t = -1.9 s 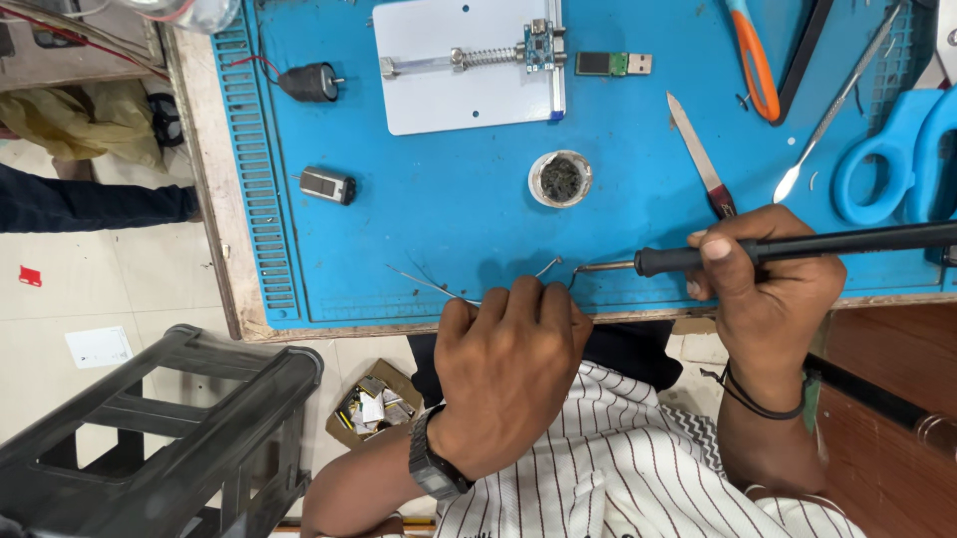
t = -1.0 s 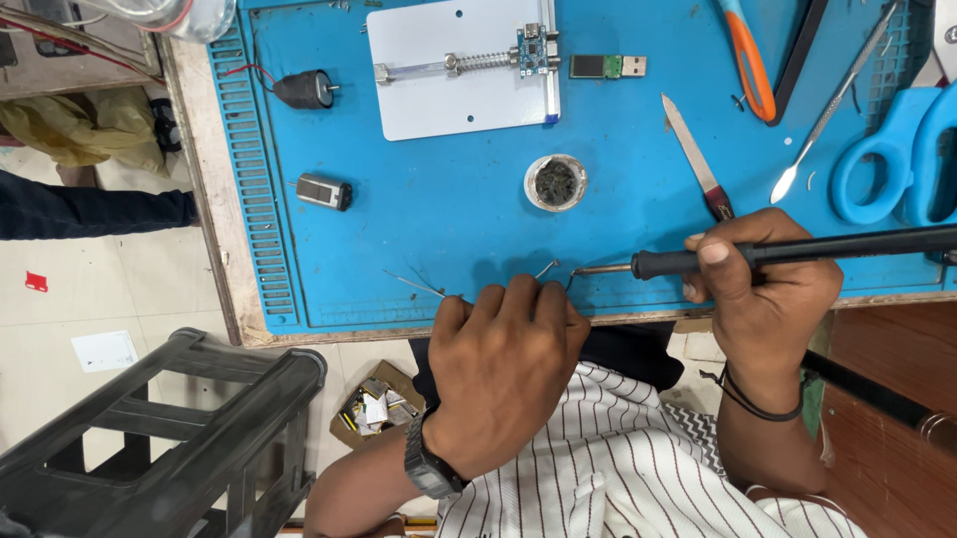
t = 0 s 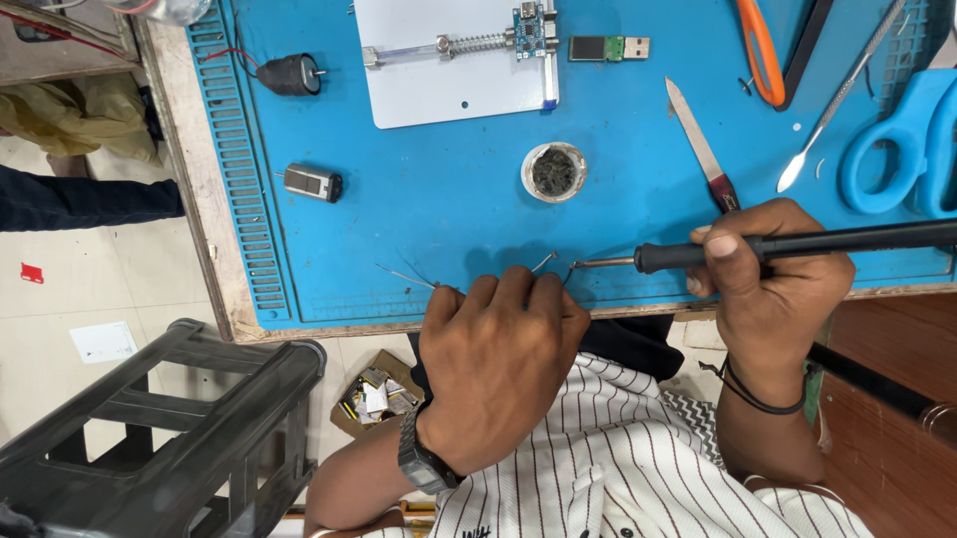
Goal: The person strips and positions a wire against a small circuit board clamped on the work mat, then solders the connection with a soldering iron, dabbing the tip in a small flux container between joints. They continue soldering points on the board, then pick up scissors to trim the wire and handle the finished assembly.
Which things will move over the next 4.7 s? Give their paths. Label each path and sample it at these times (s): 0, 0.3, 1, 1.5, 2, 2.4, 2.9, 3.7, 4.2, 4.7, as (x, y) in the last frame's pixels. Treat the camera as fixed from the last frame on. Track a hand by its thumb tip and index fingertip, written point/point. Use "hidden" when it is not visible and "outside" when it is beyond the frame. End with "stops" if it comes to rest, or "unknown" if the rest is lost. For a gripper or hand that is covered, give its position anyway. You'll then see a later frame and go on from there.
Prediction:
black soldering iron: (770, 247) (770, 245) (771, 243) (767, 244) (767, 245) (767, 242) (768, 246) (769, 245) (772, 242) (840, 226)
left hand: (551, 296)/(533, 326) (548, 294)/(533, 324) (547, 295)/(532, 326) (548, 298)/(533, 327) (551, 297)/(533, 325) (557, 302)/(537, 325) (558, 300)/(540, 318) (555, 300)/(543, 304) stops
right hand: (717, 228)/(709, 250) (719, 224)/(710, 248) (725, 219)/(716, 244) (720, 226)/(710, 250) (718, 223)/(710, 248) (720, 222)/(711, 247) (728, 224)/(717, 251) (725, 223)/(717, 248) (730, 223)/(720, 244) (857, 226)/(803, 233)

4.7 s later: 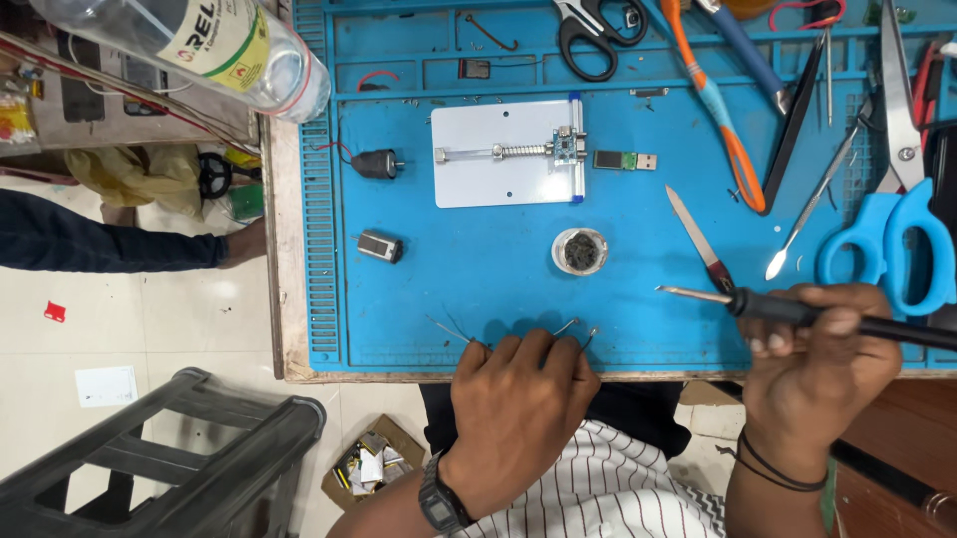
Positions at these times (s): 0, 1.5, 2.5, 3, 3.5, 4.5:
black soldering iron: (830, 320) (813, 178) (797, 175) stops
thin black wire: (586, 341) (568, 210) (577, 202) stops
left hand: (577, 359)/(560, 370) (566, 218)/(553, 230) stops
right hand: (843, 320)/(798, 324) (748, 156)/(757, 178) (727, 159)/(731, 176) stops

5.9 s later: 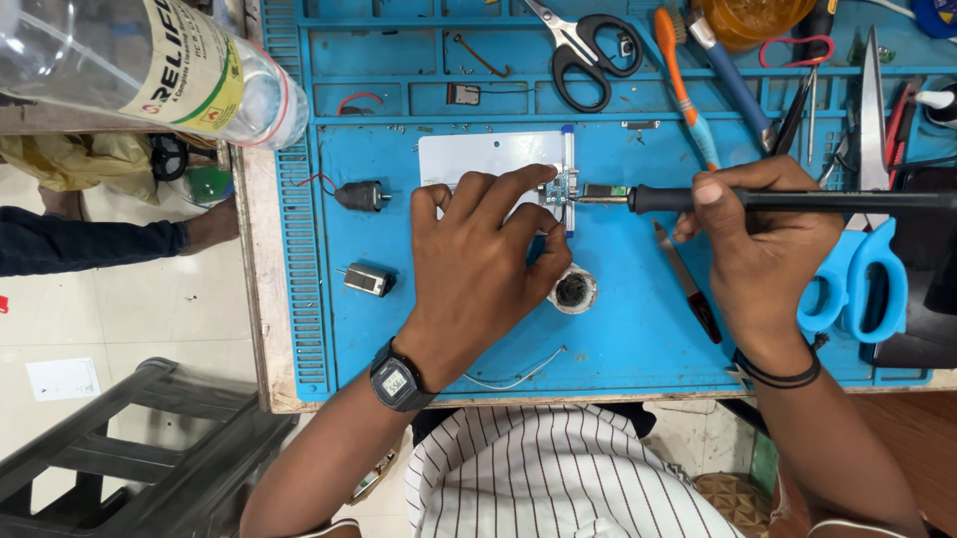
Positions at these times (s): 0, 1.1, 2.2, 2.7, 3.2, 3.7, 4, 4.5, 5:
black soldering iron: (766, 200) (767, 198) (761, 203) (759, 204) (764, 204) (785, 199) (784, 198) (784, 203) (803, 197)
thin black wire: (562, 218) (565, 215) (564, 216) (563, 216) (563, 216) (556, 218) (555, 218) (552, 217) (518, 277)
left hand: (554, 231)/(540, 232) (552, 229)/(540, 233) (552, 228)/(542, 235) (548, 227)/(538, 234) (547, 226)/(537, 236) (546, 240)/(538, 236) (546, 241)/(540, 235) (543, 236)/(540, 233) (537, 349)/(519, 319)
right hand: (704, 181)/(709, 199) (712, 177)/(719, 196) (703, 182)/(711, 199) (702, 182)/(712, 199) (708, 182)/(718, 191) (745, 173)/(746, 192) (740, 170)/(743, 191) (742, 173)/(742, 194) (796, 191)/(786, 198)

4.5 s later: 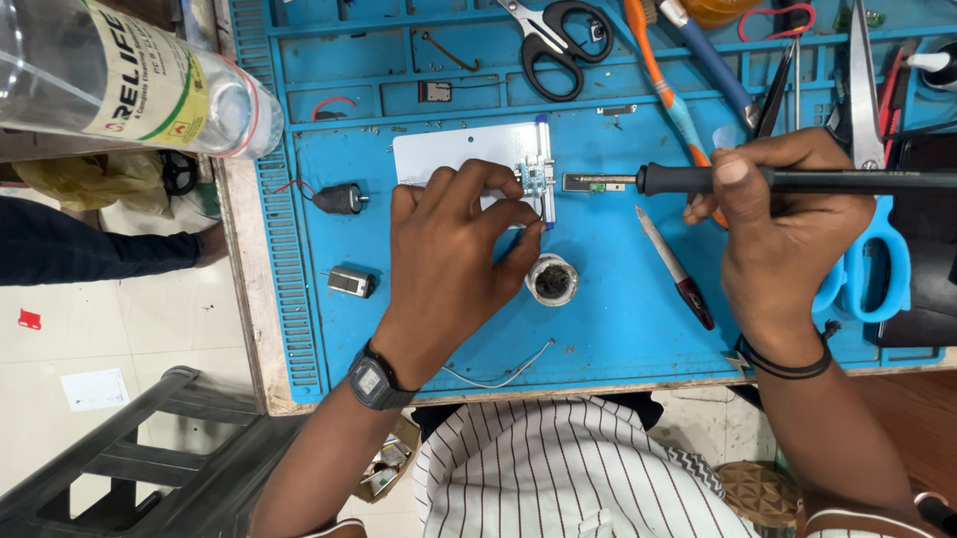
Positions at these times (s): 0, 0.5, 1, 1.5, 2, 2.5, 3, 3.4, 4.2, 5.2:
black soldering iron: (775, 181) (797, 173) (799, 173) (837, 313) (747, 357) (739, 352) stops
thin black wire: (540, 209) (505, 275) stops
thin white wire: (499, 381) (512, 373) (521, 367) (530, 359) stops
left hand: (532, 229)/(529, 226) (526, 343)/(506, 313) (524, 375)/(506, 364) (527, 366)/(513, 369) (533, 368)/(519, 368) (531, 363)/(518, 369) stops
right hand: (728, 153)/(733, 174) (788, 168)/(781, 176) (788, 164)/(780, 163) (824, 290)/(811, 287) (688, 326)/(698, 342) (680, 321)/(688, 339) (670, 321)/(683, 337) (671, 324)/(682, 337) (675, 325)/(687, 338) (681, 325)/(694, 336)

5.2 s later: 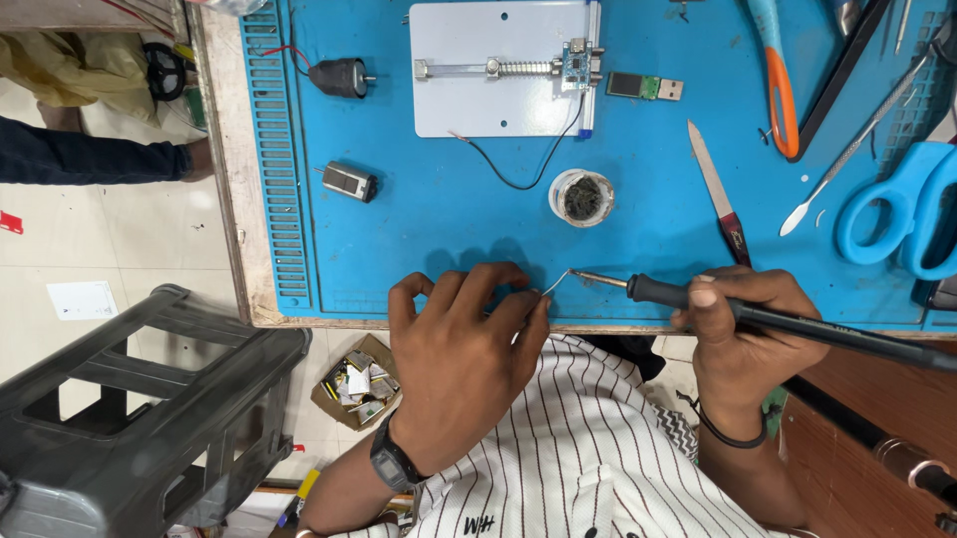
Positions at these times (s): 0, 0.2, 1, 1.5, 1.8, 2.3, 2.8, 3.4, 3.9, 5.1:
black soldering iron: (761, 314) (761, 314) (763, 316) (761, 323) (761, 322) (761, 326) (761, 334) (759, 345) (776, 336) (875, 338)
thin white wire: (544, 293) (546, 293) (549, 294) (552, 299) (554, 299) (551, 302) (552, 302) (554, 305) (558, 308) (553, 282)
left hand: (538, 302)/(524, 309) (538, 303)/(524, 309) (540, 304)/(526, 314) (544, 310)/(531, 318) (545, 310)/(531, 317) (545, 310)/(529, 320) (547, 312)/(530, 318) (549, 319)/(533, 321) (550, 320)/(536, 323) (540, 296)/(524, 294)
right hand: (704, 279)/(714, 293) (705, 279)/(714, 295) (708, 280)/(716, 296) (705, 288)/(716, 301) (707, 287)/(717, 300) (702, 292)/(717, 304) (707, 297)/(718, 307) (706, 306)/(718, 313) (729, 306)/(733, 318) (883, 324)/(867, 313)

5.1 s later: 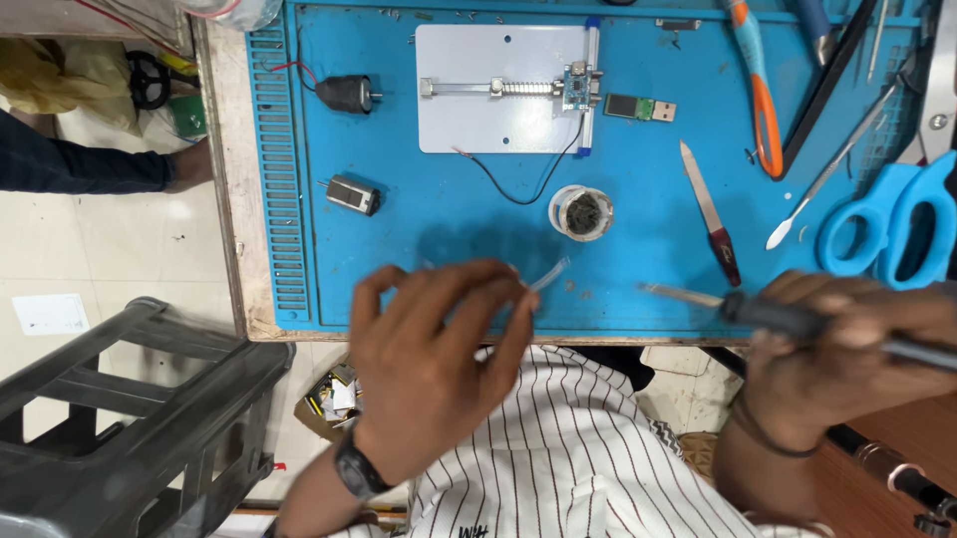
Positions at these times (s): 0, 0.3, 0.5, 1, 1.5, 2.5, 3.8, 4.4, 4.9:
black soldering iron: (845, 332) (873, 118) (838, 55) (818, 76) (807, 80) (791, 86) (781, 117) stops
thin white wire: (538, 284) (527, 150) (545, 140) stops
left hand: (526, 298)/(510, 297) (523, 164)/(495, 170) (538, 160)/(511, 165) (537, 169)/(515, 178) (542, 169)/(522, 175) stops
right hand: (852, 318)/(836, 309) (874, 107)/(874, 124) (834, 19)/(838, 43) (765, 43)/(778, 74) (760, 44)/(775, 72) (733, 56)/(752, 78) (706, 85)/(742, 102) (707, 86)/(746, 99) (713, 85)/(752, 102)

